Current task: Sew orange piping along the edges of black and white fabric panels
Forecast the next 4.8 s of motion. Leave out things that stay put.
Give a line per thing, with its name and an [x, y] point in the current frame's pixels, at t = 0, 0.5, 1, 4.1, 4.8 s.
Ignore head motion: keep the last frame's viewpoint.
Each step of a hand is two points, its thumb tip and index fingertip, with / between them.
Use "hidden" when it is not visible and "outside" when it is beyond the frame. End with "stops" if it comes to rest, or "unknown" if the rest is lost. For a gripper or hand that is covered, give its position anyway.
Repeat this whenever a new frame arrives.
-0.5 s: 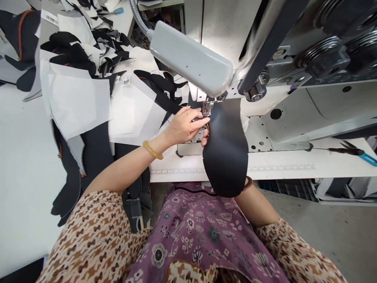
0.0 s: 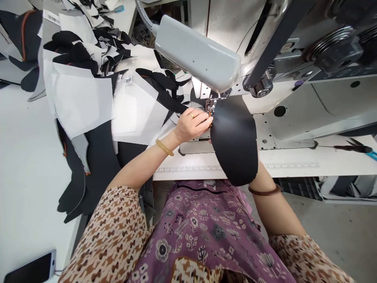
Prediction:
black leather panel with orange piping: [234, 140] [235, 138] [239, 128] [238, 111] [238, 111]
long black and white fabric panel: hidden hidden hidden [204, 173] [207, 192]
left hand: [208, 122]/[211, 120] [206, 119]/[210, 121] [204, 125]/[206, 126] [163, 157]/[159, 154] [184, 160]/[181, 165]
right hand: [242, 130]/[221, 129] [238, 133]/[239, 129] [236, 119]/[239, 113] unknown

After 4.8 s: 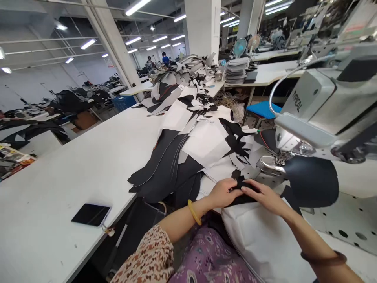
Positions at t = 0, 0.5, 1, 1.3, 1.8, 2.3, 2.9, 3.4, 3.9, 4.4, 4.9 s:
black leather panel with orange piping: [312, 181] [312, 181] [312, 181] [312, 181] [312, 181] [293, 169] [305, 164] [311, 165] [305, 162] [292, 166] [290, 166]
long black and white fabric panel: [262, 240] [270, 230] [272, 207] [276, 208] [281, 208] [298, 217] [295, 218] [301, 218] [308, 220] [315, 220] [312, 220]
left hand: [244, 191]/[238, 194] [254, 178]/[248, 183] [265, 155]/[269, 153] [268, 160]/[267, 154] [259, 164]/[270, 170] [269, 174]/[279, 169] [270, 173]/[279, 172] [269, 171]/[278, 171] [269, 174]/[281, 172] [271, 172]/[282, 168] [267, 173]/[281, 171]
right hand: [243, 185]/[242, 185] [252, 186]/[260, 190] [268, 168]/[273, 175] [273, 167]/[278, 176] [288, 175]/[298, 189] [302, 162]/[306, 173] [298, 169]/[303, 180] [289, 180]/[297, 187] [296, 160]/[304, 171] [296, 156]/[297, 164] [295, 156]/[296, 164]

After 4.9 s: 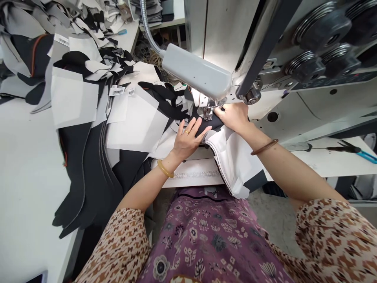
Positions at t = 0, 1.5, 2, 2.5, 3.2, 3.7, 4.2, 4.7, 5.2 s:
black leather panel with orange piping: [217, 118] [224, 116] [224, 116] [224, 116] [221, 115] [229, 122] [216, 112] [227, 119] [224, 117]
long black and white fabric panel: [237, 159] [250, 148] [252, 140] [250, 137] [246, 131] [258, 146] [249, 144] [265, 135] [259, 130]
left hand: [201, 136]/[210, 128] [205, 135]/[210, 132] [208, 137]/[210, 134] [209, 134]/[209, 134] [206, 129]/[210, 128] [207, 132]/[206, 135] [209, 125]/[209, 125] [208, 130]/[212, 127] [207, 129]/[211, 125]
right hand: [218, 107]/[221, 113] [208, 158]/[216, 150] [230, 143]/[227, 146] [226, 143]/[227, 150] [223, 133]/[222, 140] [216, 156]/[227, 153] [233, 123]/[224, 121] [225, 138]/[223, 146] [228, 135]/[228, 143]

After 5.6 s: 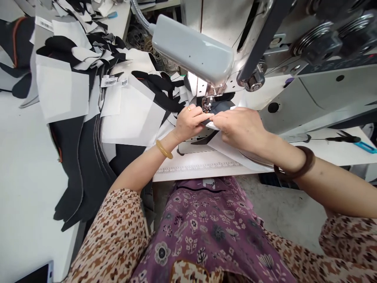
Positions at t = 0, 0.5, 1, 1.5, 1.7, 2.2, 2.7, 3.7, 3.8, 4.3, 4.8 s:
black leather panel with orange piping: [221, 107] [221, 114] [220, 113] [219, 114] [219, 113] [215, 110] [220, 115] [216, 101] [220, 103] [221, 109] [214, 100]
long black and white fabric panel: [244, 149] [254, 133] [251, 135] [243, 158] [257, 161] [262, 153] [270, 127] [251, 142] [259, 139] [266, 120] [249, 141]
left hand: [208, 119]/[210, 116] [205, 126]/[210, 124] [203, 121]/[209, 118] [209, 125]/[207, 127] [211, 124]/[205, 126] [212, 126]/[206, 126] [205, 123]/[210, 122] [212, 120]/[203, 118] [210, 120]/[204, 120] [204, 121]/[210, 119] [211, 117]/[204, 117]
right hand: [226, 127]/[222, 132] [220, 132]/[218, 139] [221, 133]/[222, 137] [233, 146]/[225, 142] [234, 143]/[235, 136] [241, 133]/[232, 130] [222, 139]/[222, 145] [230, 117]/[224, 118] [222, 126]/[220, 128] [223, 129]/[224, 136] [227, 116]/[220, 115]

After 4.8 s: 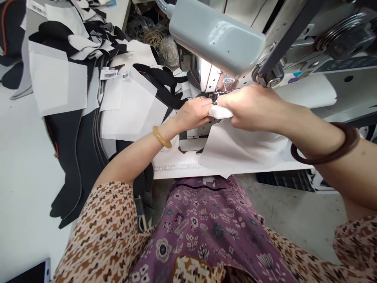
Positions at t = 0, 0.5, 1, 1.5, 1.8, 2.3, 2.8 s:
black leather panel with orange piping: [220, 97] [226, 105] [226, 103] [227, 104] [225, 100] [226, 109] [225, 108]
long black and white fabric panel: [256, 140] [278, 127] [274, 134] [263, 159] [271, 151] [280, 141] [272, 143]
left hand: [217, 115]/[209, 115] [212, 119]/[214, 121] [209, 115]/[214, 116] [219, 114]/[214, 120] [223, 115]/[213, 117] [212, 122]/[216, 121] [209, 117]/[209, 115]
right hand: [235, 114]/[227, 113] [224, 130]/[222, 137] [225, 129]/[223, 132] [241, 136]/[238, 125] [245, 119]/[241, 112] [227, 135]/[224, 142] [215, 130]/[213, 127]

